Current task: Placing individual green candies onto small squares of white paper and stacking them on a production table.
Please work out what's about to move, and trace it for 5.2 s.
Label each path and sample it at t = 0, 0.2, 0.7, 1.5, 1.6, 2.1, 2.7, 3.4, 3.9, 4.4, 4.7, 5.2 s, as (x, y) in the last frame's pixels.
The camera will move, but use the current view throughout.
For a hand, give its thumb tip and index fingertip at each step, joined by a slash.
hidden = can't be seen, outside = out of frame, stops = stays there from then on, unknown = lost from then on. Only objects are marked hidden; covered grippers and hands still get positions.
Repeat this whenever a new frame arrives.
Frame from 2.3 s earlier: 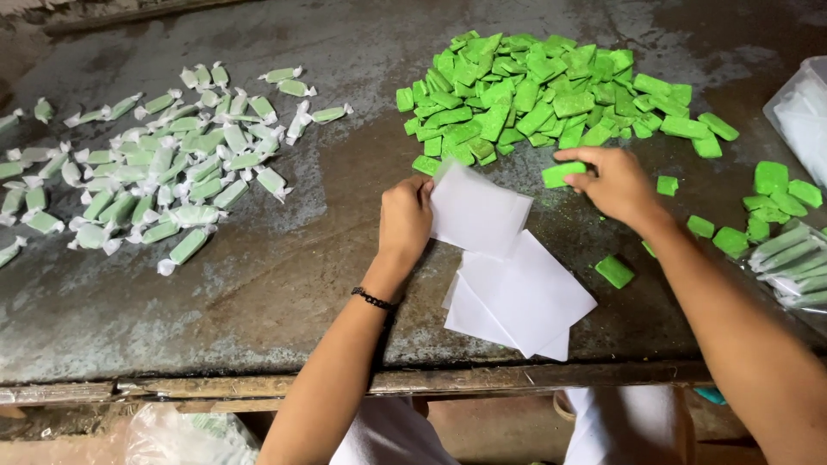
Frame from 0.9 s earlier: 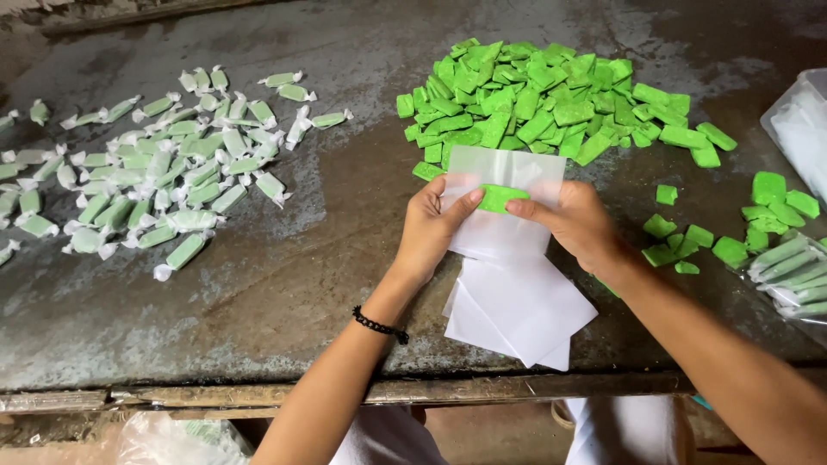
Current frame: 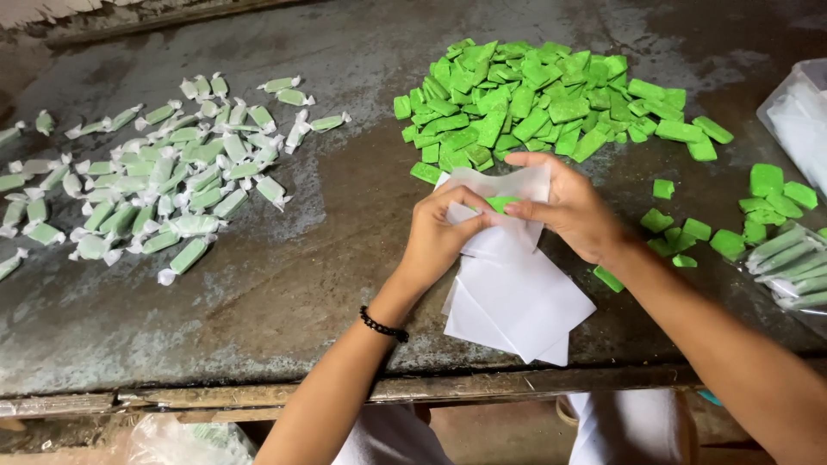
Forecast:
green candy: (501, 203) (497, 198) (499, 208) (511, 202) (499, 206) (507, 196) (125, 64) (82, 278) stops
white paper wrapper: (498, 204) (490, 194) (500, 197) (511, 202) (502, 205) (507, 196) (125, 64) (82, 278) stops
green candy: hidden hidden hidden hidden hidden hidden hidden (518, 131) (491, 176) (487, 181) stops
white paper wrapper: hidden hidden hidden hidden hidden (469, 209) (469, 209) (452, 190) (443, 176) (479, 180) (482, 182) (485, 186)
left hand: (501, 219)/(492, 207) (489, 202)/(470, 198) (478, 196)/(460, 152) (491, 216)/(494, 205) (488, 206)/(491, 200) (486, 196)/(485, 225) (378, 147)/(372, 133) (428, 185)/(413, 168) (419, 174)/(434, 165) (470, 187)/(459, 173) (470, 187)/(464, 175) (471, 189)/(466, 174)
right hand: (506, 212)/(509, 158) (528, 198)/(516, 163) (515, 207)/(520, 150) (518, 211)/(514, 191) (522, 201)/(519, 186) (530, 175)/(538, 174) (540, 174)/(541, 168) (514, 147)/(521, 135) (505, 177)/(511, 162) (501, 179)/(525, 140) (505, 184)/(509, 171) (500, 187)/(504, 174)

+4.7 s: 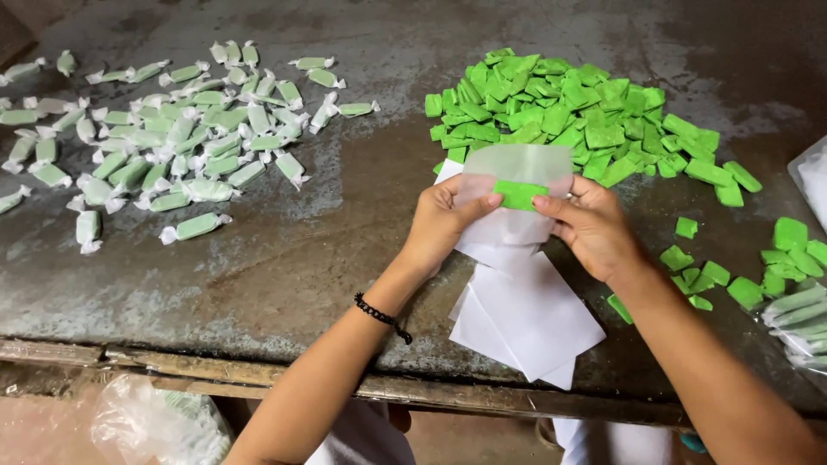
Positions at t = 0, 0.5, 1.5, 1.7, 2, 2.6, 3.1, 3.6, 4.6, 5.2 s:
green candy: (521, 195) (521, 197) (515, 203) (517, 217) (522, 210) (541, 206) hidden hidden hidden hidden
white paper wrapper: (514, 194) (518, 198) (509, 196) (517, 213) (522, 210) (541, 206) hidden hidden hidden hidden
green candy: hidden hidden hidden hidden hidden hidden hidden (560, 190) (520, 203) (523, 202)
white paper wrapper: hidden hidden hidden (466, 197) (466, 197) (466, 197) (466, 197) (492, 198) (514, 203) (522, 204)
left hand: (503, 196)/(497, 184) (503, 199)/(500, 183) (503, 198)/(487, 167) (512, 208)/(510, 193) (515, 221)/(514, 206) (524, 216)/(518, 241) (426, 154)/(412, 126) (453, 193)/(448, 198) (501, 202)/(488, 173) (501, 196)/(488, 169)
right hand: (535, 199)/(540, 187) (532, 201)/(537, 189) (520, 219)/(531, 159) (529, 210)/(528, 187) (533, 219)/(536, 198) (567, 182)/(579, 181) (543, 193)/(540, 182) (568, 198)/(566, 167) (537, 204)/(539, 197) (535, 204)/(546, 190)

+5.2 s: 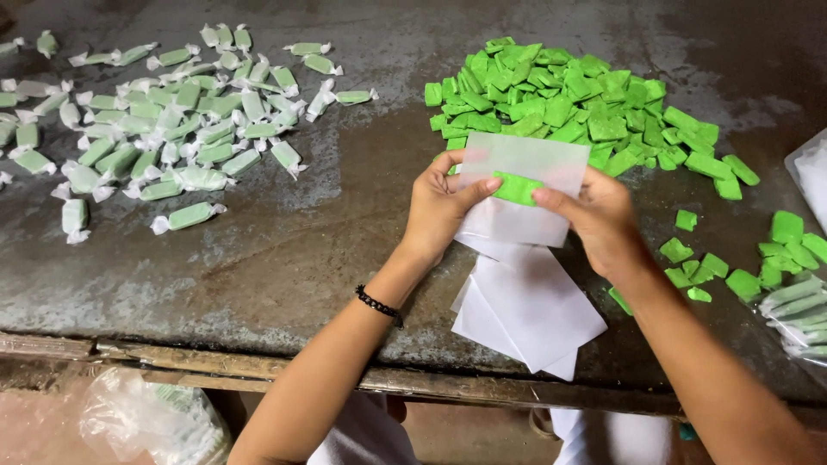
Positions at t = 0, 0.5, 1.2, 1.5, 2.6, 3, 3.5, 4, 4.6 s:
green candy: (518, 189) (523, 190) (512, 208) (511, 202) (299, 17) hidden hidden hidden hidden
white paper wrapper: (519, 189) (520, 190) (518, 193) (509, 202) (300, 15) hidden hidden hidden hidden
green candy: hidden hidden hidden hidden hidden (513, 154) (565, 160) (508, 192) (506, 188)
white paper wrapper: hidden hidden hidden hidden (486, 201) (484, 210) (478, 185) (497, 188) (494, 182)
left hand: (497, 182)/(484, 155) (494, 177)/(485, 143) (504, 200)/(470, 123) (512, 213)/(515, 197) (428, 140)/(408, 118) (451, 197)/(446, 196) (445, 178)/(445, 167) (500, 184)/(486, 168) (493, 188)/(475, 143)
right hand: (530, 191)/(542, 177) (532, 186)/(541, 184) (525, 205)/(539, 148) (536, 203)/(532, 187) (567, 174)/(565, 166) (514, 184)/(506, 167) (569, 174)/(576, 157) (533, 192)/(519, 207) (526, 191)/(530, 167)

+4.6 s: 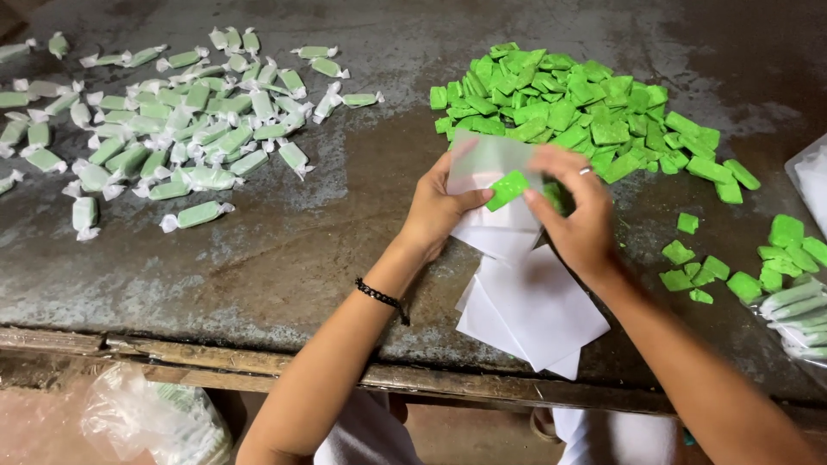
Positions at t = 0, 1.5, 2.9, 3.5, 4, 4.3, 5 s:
green candy: (507, 190) (520, 186) (526, 203) (505, 210) (532, 202) (521, 214) (529, 201)
white paper wrapper: (495, 183) (521, 183) (530, 202) (511, 198) (520, 194) (515, 210) (526, 202)
left hand: (494, 190)/(476, 146) (508, 186)/(505, 181) (499, 216)/(517, 166) (501, 204)/(491, 195) (499, 181)/(476, 151) (516, 201)/(514, 189) (511, 220)/(521, 190)
right hand: (526, 192)/(530, 169) (520, 193)/(523, 180) (532, 198)/(531, 193) (529, 198)/(538, 163) (549, 197)/(546, 168) (533, 203)/(525, 176) (551, 191)/(545, 186)

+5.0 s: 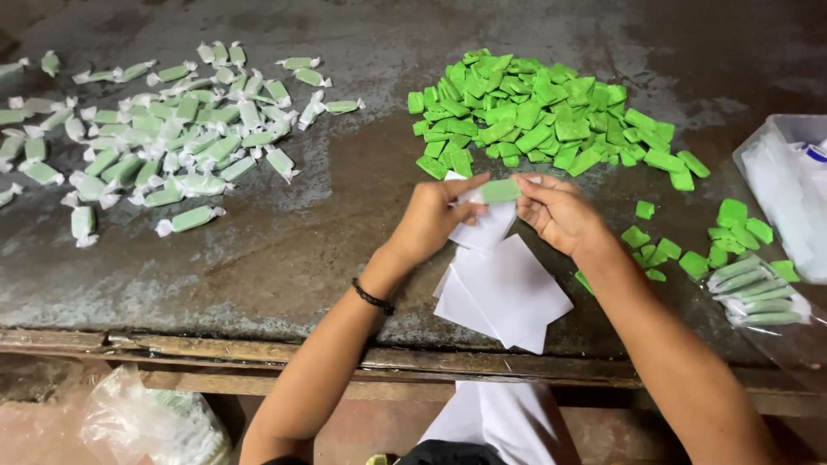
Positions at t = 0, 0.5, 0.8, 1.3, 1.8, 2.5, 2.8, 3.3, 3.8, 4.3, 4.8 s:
green candy: (499, 191) (513, 218) hidden hidden hidden hidden hidden hidden hidden hidden hidden
white paper wrapper: (496, 192) (513, 218) hidden hidden hidden hidden hidden hidden hidden hidden hidden
green candy: hidden hidden (665, 156) (584, 183) (547, 219) (539, 159) (520, 166) (490, 179) (489, 185) (494, 191) (491, 192)
white paper wrapper: hidden hidden (470, 207) (473, 206) (454, 182) (450, 181) (443, 180) (489, 180) (488, 180) (495, 187) (494, 187)
left hand: (482, 209)/(489, 181) (496, 224)/(482, 228) (409, 151)/(400, 147) (440, 199)/(427, 196) (436, 179)/(420, 166) (426, 176)/(408, 145) (417, 173)/(421, 153) (482, 182)/(485, 176) (484, 188)/(484, 181) (484, 188)/(484, 184) (489, 201)/(485, 194)
right hand: (520, 182)/(515, 178) (519, 194)/(523, 189) (689, 174)/(694, 158) (585, 177)/(591, 155) (551, 226)/(556, 197) (548, 174)/(557, 161) (539, 169)/(542, 168) (511, 180)/(517, 176) (507, 182)/(511, 175) (504, 189)/(512, 185) (499, 197)/(502, 197)

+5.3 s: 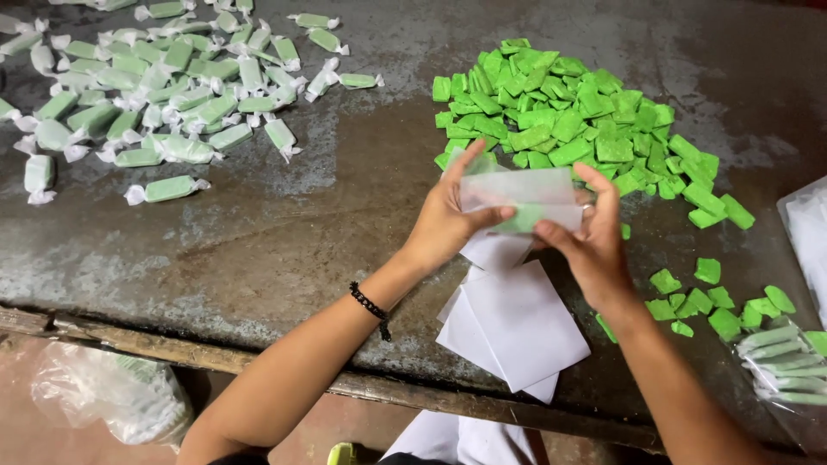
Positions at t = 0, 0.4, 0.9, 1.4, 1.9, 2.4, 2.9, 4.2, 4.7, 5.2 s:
green candy: (521, 218) (530, 234) (536, 222) (550, 244) hidden hidden hidden hidden hidden hidden
white paper wrapper: (519, 201) (526, 231) (534, 222) (550, 244) hidden hidden hidden hidden hidden hidden
green candy: hidden hidden hidden hidden hidden (578, 175) (528, 211) (530, 216) (526, 217) (528, 229)
white paper wrapper: (465, 184) (465, 184) (465, 184) (465, 184) (478, 196) (468, 162) (523, 190) (534, 211) stops
left hand: (517, 217)/(494, 145) (525, 244)/(533, 222) (518, 234)/(526, 199) (532, 260)/(511, 255) (451, 193)/(431, 182) (445, 167)/(438, 175) (519, 209)/(502, 176) (517, 203)/(499, 200) (525, 213)/(520, 202) (533, 219)/(518, 182)
right hand: (538, 222)/(574, 179) (547, 224)/(560, 217) (564, 217)/(564, 215) (558, 228)/(572, 222) (555, 207)/(562, 201) (580, 190)/(588, 168) (543, 219)/(563, 192) (541, 219)/(542, 215) (551, 226)/(544, 202) (540, 224)/(579, 162)

